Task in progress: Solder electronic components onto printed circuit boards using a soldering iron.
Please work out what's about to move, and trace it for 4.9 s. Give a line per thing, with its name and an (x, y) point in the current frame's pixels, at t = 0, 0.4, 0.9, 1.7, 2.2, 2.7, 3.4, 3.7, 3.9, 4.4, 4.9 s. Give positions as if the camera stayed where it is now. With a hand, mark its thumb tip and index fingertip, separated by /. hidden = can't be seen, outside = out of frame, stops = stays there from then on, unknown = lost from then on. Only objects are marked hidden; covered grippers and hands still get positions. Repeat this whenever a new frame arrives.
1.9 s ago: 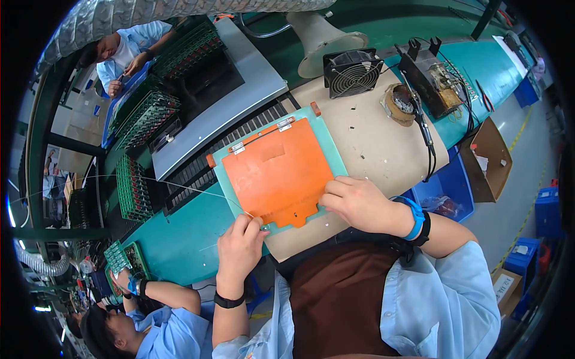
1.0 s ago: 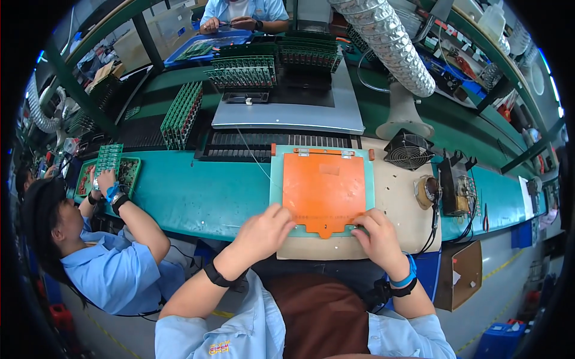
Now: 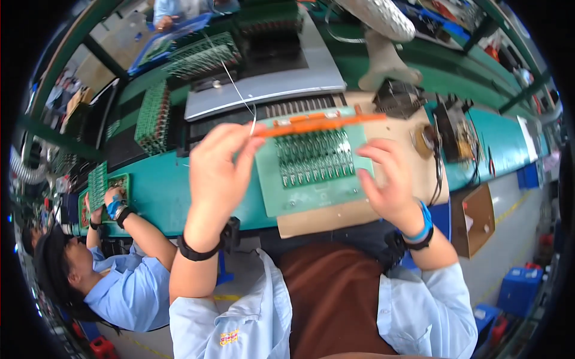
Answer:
green soldering jig with hinged orange lid: (313, 127) (307, 122) (301, 118) (300, 121) (309, 111) stops
green circuit board panel: (314, 158) (307, 161) (310, 157) (322, 157) (340, 156) (360, 153) (343, 119) (308, 48) (293, 33) (282, 35) (278, 33)
thin silver solder wire: (239, 92) (240, 74) (202, 87) (223, 84) (264, 53) (290, 42) (253, 70) (278, 26) (270, 10) (254, 13) (252, 15)
left hand: (256, 139)/(259, 125) (246, 84)/(244, 77) (252, 83)/(246, 65) (249, 103)/(249, 82) (309, 180)/(305, 118) (331, 176)/(338, 117) (309, 129)/(316, 121) (272, 40)/(272, 40) (265, 27)/(267, 27) (256, 26)/(257, 26) (251, 29)/(249, 27)
right hand: (362, 174)/(362, 151) (321, 189)/(310, 151) (320, 185)/(311, 161) (337, 168)/(328, 153) (360, 171)/(352, 156) (377, 170)/(375, 153) (372, 164)/(370, 142) (389, 164)/(387, 144) (395, 169)/(395, 149) (396, 176)/(396, 156) (393, 177)/(394, 157)

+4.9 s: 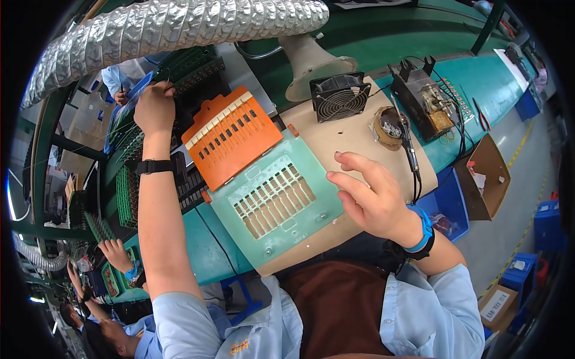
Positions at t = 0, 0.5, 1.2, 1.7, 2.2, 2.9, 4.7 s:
green circuit board panel: hidden hidden hidden hidden hidden (116, 215) (117, 202)
thin silver solder wire: (164, 74) (127, 124) hidden hidden (78, 231) hidden (102, 252)
left hand: (169, 88)/(167, 86) (167, 91)/(166, 88) (145, 83)/(142, 79) (143, 90)/(144, 94) (88, 127)/(108, 128) (137, 238)/(131, 226) (114, 223)/(113, 224)
right hand: (348, 191)/(334, 175) (346, 197)/(329, 180) (347, 196)/(331, 180) (346, 200)/(330, 183) (350, 200)/(335, 182) (336, 214)/(317, 202) (353, 205)/(334, 190)

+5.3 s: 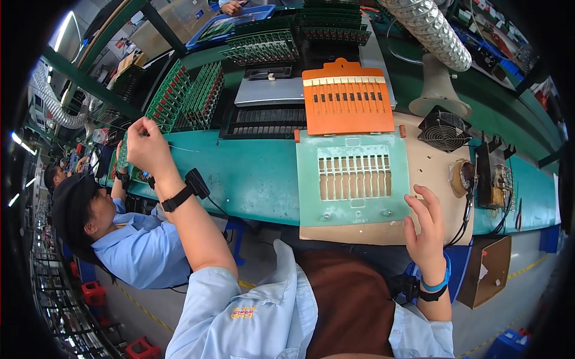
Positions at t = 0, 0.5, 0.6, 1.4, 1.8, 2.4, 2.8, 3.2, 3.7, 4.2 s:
green circuit board panel: (167, 97) (209, 128) (240, 156) (345, 206) (355, 177) (356, 177) (358, 176) (355, 177) stops
thin silver solder wire: (175, 148) (172, 140) (176, 124) (241, 178) (294, 224) (294, 220) (259, 186) (259, 186) (256, 181) (248, 169)
left hand: (146, 118)/(144, 120) (147, 166)/(139, 164) (166, 189)/(156, 186) (292, 241)/(295, 236) (306, 216)/(306, 195) (316, 210)/(309, 192) (320, 209)/(319, 189) (319, 208)/(318, 190) (317, 207)/(316, 189) (313, 196)/(315, 170)
right hand: (411, 221)/(409, 197) (392, 214)/(390, 195) (382, 217)/(378, 201) (400, 213)/(390, 221) (399, 193)/(393, 201) (399, 191)/(395, 197) (398, 192)/(395, 197) (397, 193)/(397, 198) stops

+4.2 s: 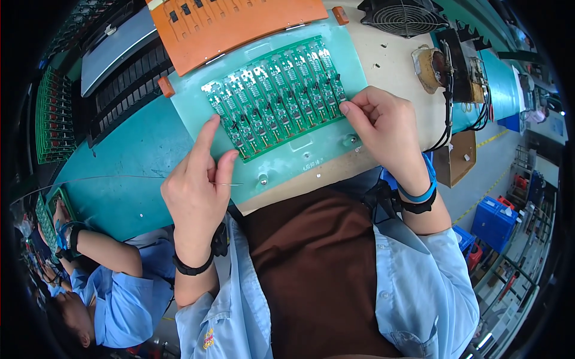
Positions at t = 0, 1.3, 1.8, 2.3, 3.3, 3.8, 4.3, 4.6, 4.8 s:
thin silver solder wire: (130, 178) (146, 179) (152, 180) (149, 179) (150, 178) (149, 179) (149, 176) stops
right hand: (346, 105)/(354, 107) (340, 82)/(346, 79) (337, 83)/(338, 78) (330, 85)/(332, 81) (325, 87)/(325, 83) (320, 91)/(317, 86) (316, 88)/(314, 83) (312, 91)/(309, 86) (309, 90)/(306, 85)

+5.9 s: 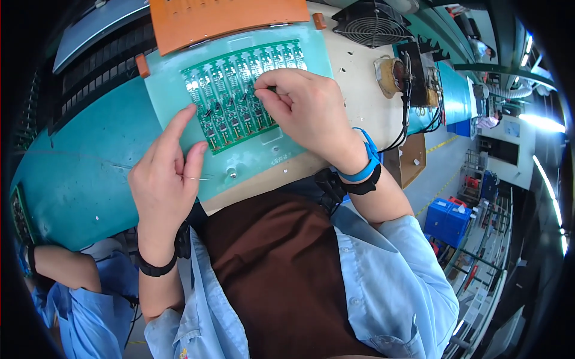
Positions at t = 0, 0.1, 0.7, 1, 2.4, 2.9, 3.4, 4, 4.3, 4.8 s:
thin silver solder wire: (103, 161) (103, 161) (103, 158) (102, 158) (102, 152) (101, 150) (102, 154) (107, 159) (93, 161) (78, 154)
left hand: (196, 146)/(191, 108) (197, 146)/(192, 109) (200, 147)/(194, 109) (201, 147)/(195, 108) (201, 147)/(196, 110) (202, 148)/(195, 108) (201, 148)/(192, 107) (194, 146)/(185, 105) (165, 131)/(143, 98) (162, 129)/(140, 95)
right hand: (263, 93)/(262, 87) (261, 94)/(259, 87) (255, 94)/(253, 88) (248, 96)/(246, 89) (224, 105)/(218, 101) (216, 110)/(211, 105) (217, 109)/(210, 100) (324, 84)/(325, 72) (327, 95)/(330, 78) (321, 104)/(327, 84)

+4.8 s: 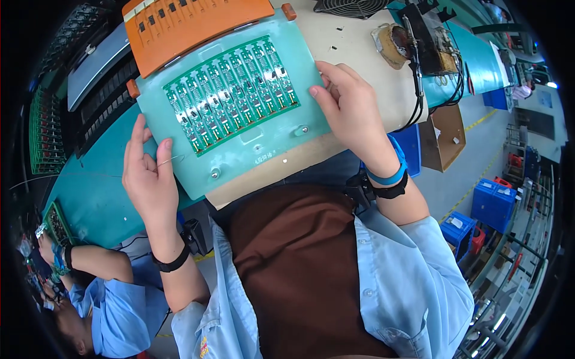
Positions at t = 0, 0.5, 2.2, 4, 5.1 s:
thin silver solder wire: (97, 174) (113, 178) (105, 183) (106, 183) (104, 179)
left hand: (165, 141)/(141, 118) (166, 145)/(145, 120) (176, 151)/(152, 122) stops

